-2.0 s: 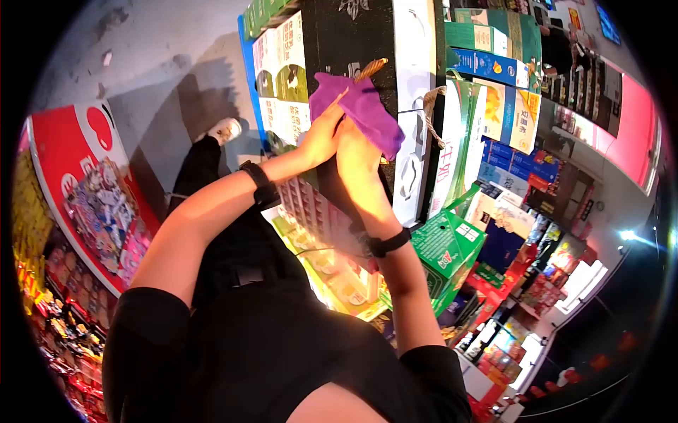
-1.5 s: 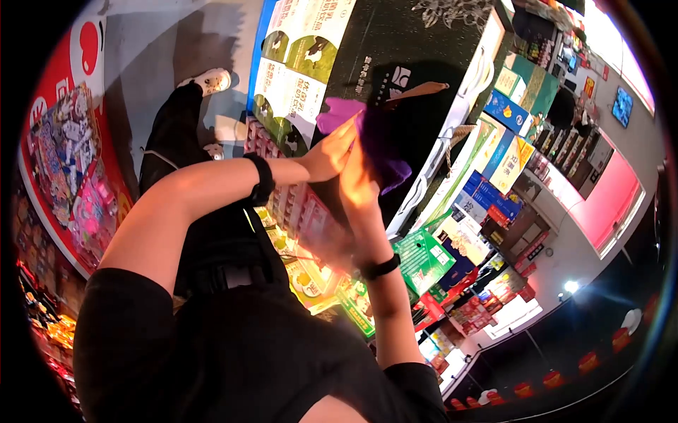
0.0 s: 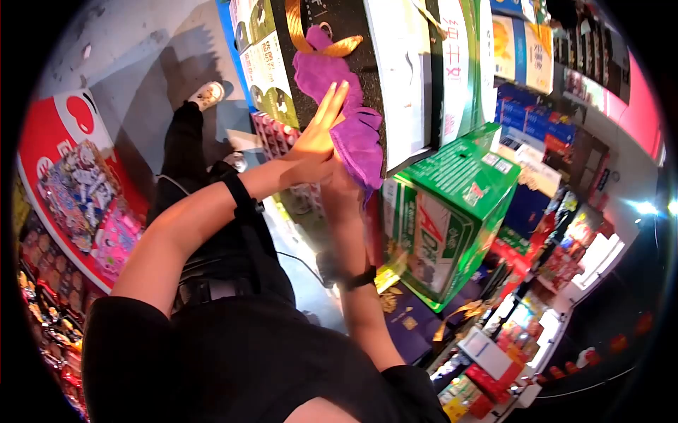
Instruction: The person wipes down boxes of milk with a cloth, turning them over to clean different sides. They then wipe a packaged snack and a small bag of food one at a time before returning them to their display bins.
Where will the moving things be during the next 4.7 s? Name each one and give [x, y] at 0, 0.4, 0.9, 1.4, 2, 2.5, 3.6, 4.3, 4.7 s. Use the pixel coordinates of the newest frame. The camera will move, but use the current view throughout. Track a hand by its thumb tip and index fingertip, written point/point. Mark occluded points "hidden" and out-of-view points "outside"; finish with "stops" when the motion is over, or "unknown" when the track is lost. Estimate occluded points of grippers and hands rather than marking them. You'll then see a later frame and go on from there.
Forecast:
purple cloth: [341, 111] [334, 146] [346, 210] [297, 310] [258, 366] [252, 384] [246, 404] [185, 382] [185, 399]
long clear pastry package with white label: hidden hidden hidden hidden [165, 392] [165, 392] [165, 392] [157, 391] [173, 416]
left hand: [350, 153]/[363, 115] [332, 148]/[335, 139] [332, 208]/[344, 196] [298, 317]/[323, 318] [265, 361]/[264, 355] [265, 378]/[264, 375] [241, 394]/[233, 393] [172, 390]/[166, 398] [193, 413]/[187, 418]
right hand: [333, 150]/[343, 129] [321, 156]/[325, 141] [328, 215]/[350, 213] [292, 312]/[298, 306] [265, 374]/[263, 365] [243, 396]/[251, 388] [250, 405]/[242, 403] [190, 384]/[182, 382] [186, 400]/[180, 400]

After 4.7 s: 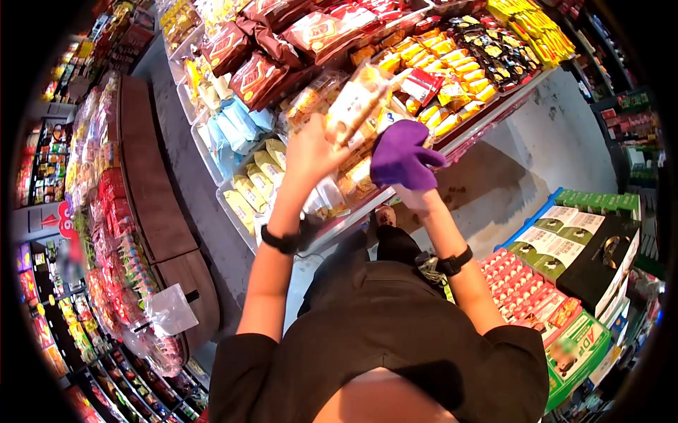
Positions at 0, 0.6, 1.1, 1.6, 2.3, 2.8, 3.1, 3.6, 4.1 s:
purple cloth: [403, 157] [407, 191] [438, 231] [401, 260] [378, 284] [314, 280] [302, 281] [349, 282] [305, 306]
long clear pastry package with white label: [357, 103] [350, 176] [354, 228] [350, 225] [332, 250] [276, 243] [283, 206] [313, 246] [319, 216]
left hand: [344, 148]/[322, 126] [322, 242]/[304, 211] [324, 286]/[317, 242] [333, 284]/[304, 233] [296, 284]/[267, 255] [260, 318]/[277, 260] [256, 294]/[285, 233] [293, 310]/[292, 258] [299, 275]/[277, 240]
right hand: [408, 159]/[401, 146] [337, 192]/[344, 167] [370, 214]/[380, 195] [355, 246]/[357, 235] [337, 294]/[332, 278] [297, 285]/[288, 274] [285, 294]/[279, 282] [328, 306]/[326, 298] [282, 291]/[268, 268]

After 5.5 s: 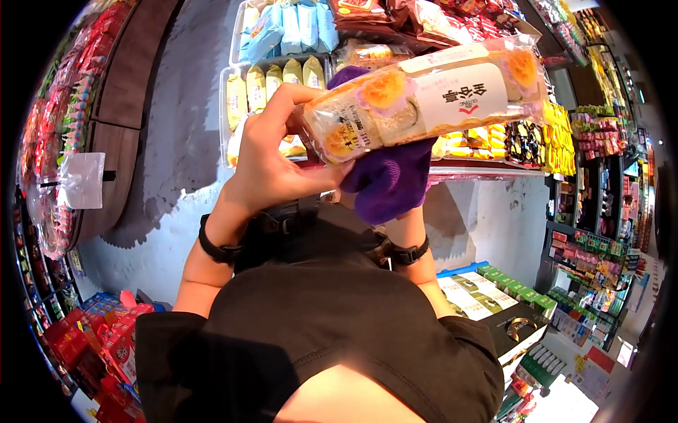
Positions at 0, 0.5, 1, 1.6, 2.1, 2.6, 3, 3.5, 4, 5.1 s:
purple cloth: [390, 178] [438, 168] [468, 176] [434, 183] [426, 193] [425, 179] [383, 173] [410, 182] [451, 169] [148, 179]
long clear pastry package with white label: [424, 100] [421, 121] [409, 134] [402, 139] [400, 138] [422, 118] [386, 58] [407, 118] [398, 78] [369, 74]
left hand: [346, 162]/[329, 102] [341, 178]/[335, 126] [326, 184]/[323, 126] [365, 182]/[377, 111] [362, 166]/[367, 124] [393, 162]/[398, 118] [390, 105]/[374, 69] [401, 148]/[394, 103] [375, 79]/[403, 63] [122, 159]/[142, 175]
right hand: [358, 148]/[370, 138] [375, 170]/[390, 155] [390, 165]/[409, 147] [404, 157]/[427, 138] [376, 171]/[400, 141] [373, 145]/[399, 111] [348, 135]/[374, 94] [402, 175]/[395, 153] [431, 172]/[443, 157] [149, 167]/[149, 158]

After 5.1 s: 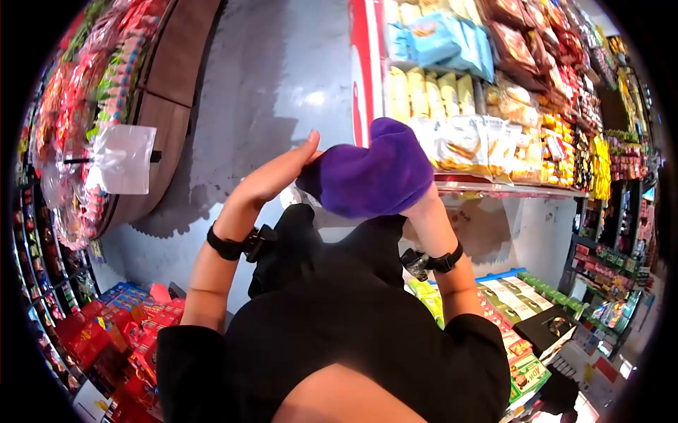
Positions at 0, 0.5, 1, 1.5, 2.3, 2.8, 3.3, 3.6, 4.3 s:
purple cloth: [373, 174] [223, 121] outside outside outside outside outside outside outside
left hand: [321, 134]/[340, 165] [195, 94]/[209, 88] outside outside outside outside outside outside outside
right hand: [386, 160]/[374, 146] [242, 105]/[223, 101] outside outside outside outside outside outside outside

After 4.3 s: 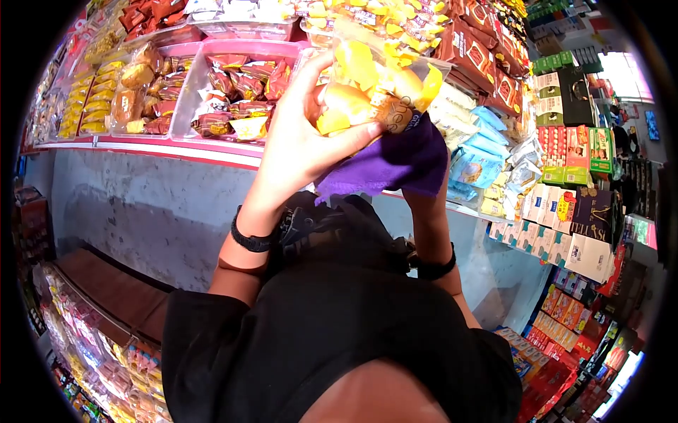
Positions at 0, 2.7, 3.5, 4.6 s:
purple cloth: [392, 164] [378, 139] [401, 144] [409, 158]
small yellow and clear snack bag: [373, 93] [325, 96] [359, 109] [389, 123]
left hand: [378, 130]/[347, 59] [333, 100]/[319, 76] [367, 124]/[356, 96] [395, 144]/[388, 124]
right hand: [382, 150]/[391, 117] [376, 142]/[373, 121] [369, 135]/[373, 119] [413, 147]/[411, 126]

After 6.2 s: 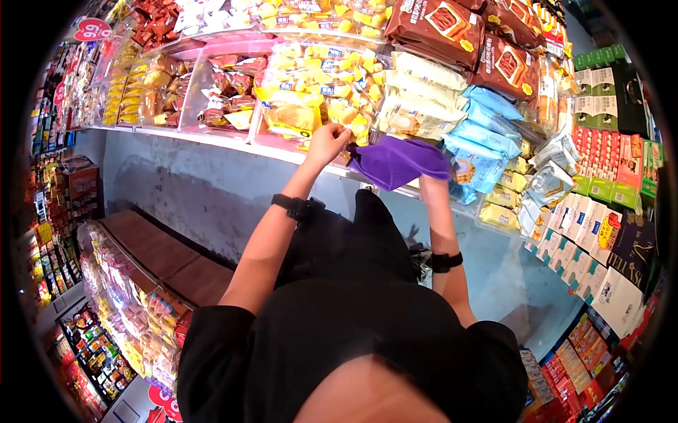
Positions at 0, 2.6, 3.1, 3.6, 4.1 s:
purple cloth: [399, 162] [155, 92] [121, 116] [164, 94] [180, 66]
red and white snack packet: hidden [129, 99] [117, 107] [125, 117] [116, 92]
left hand: [350, 132]/[341, 140] [123, 101]/[131, 85] [111, 108]/[130, 92] [109, 114]/[126, 94] [100, 107]/[121, 84]
right hand: [415, 156]/[417, 144] [154, 89]/[155, 81] [117, 127]/[118, 119] [160, 119]/[156, 108] [176, 88]/[171, 74]

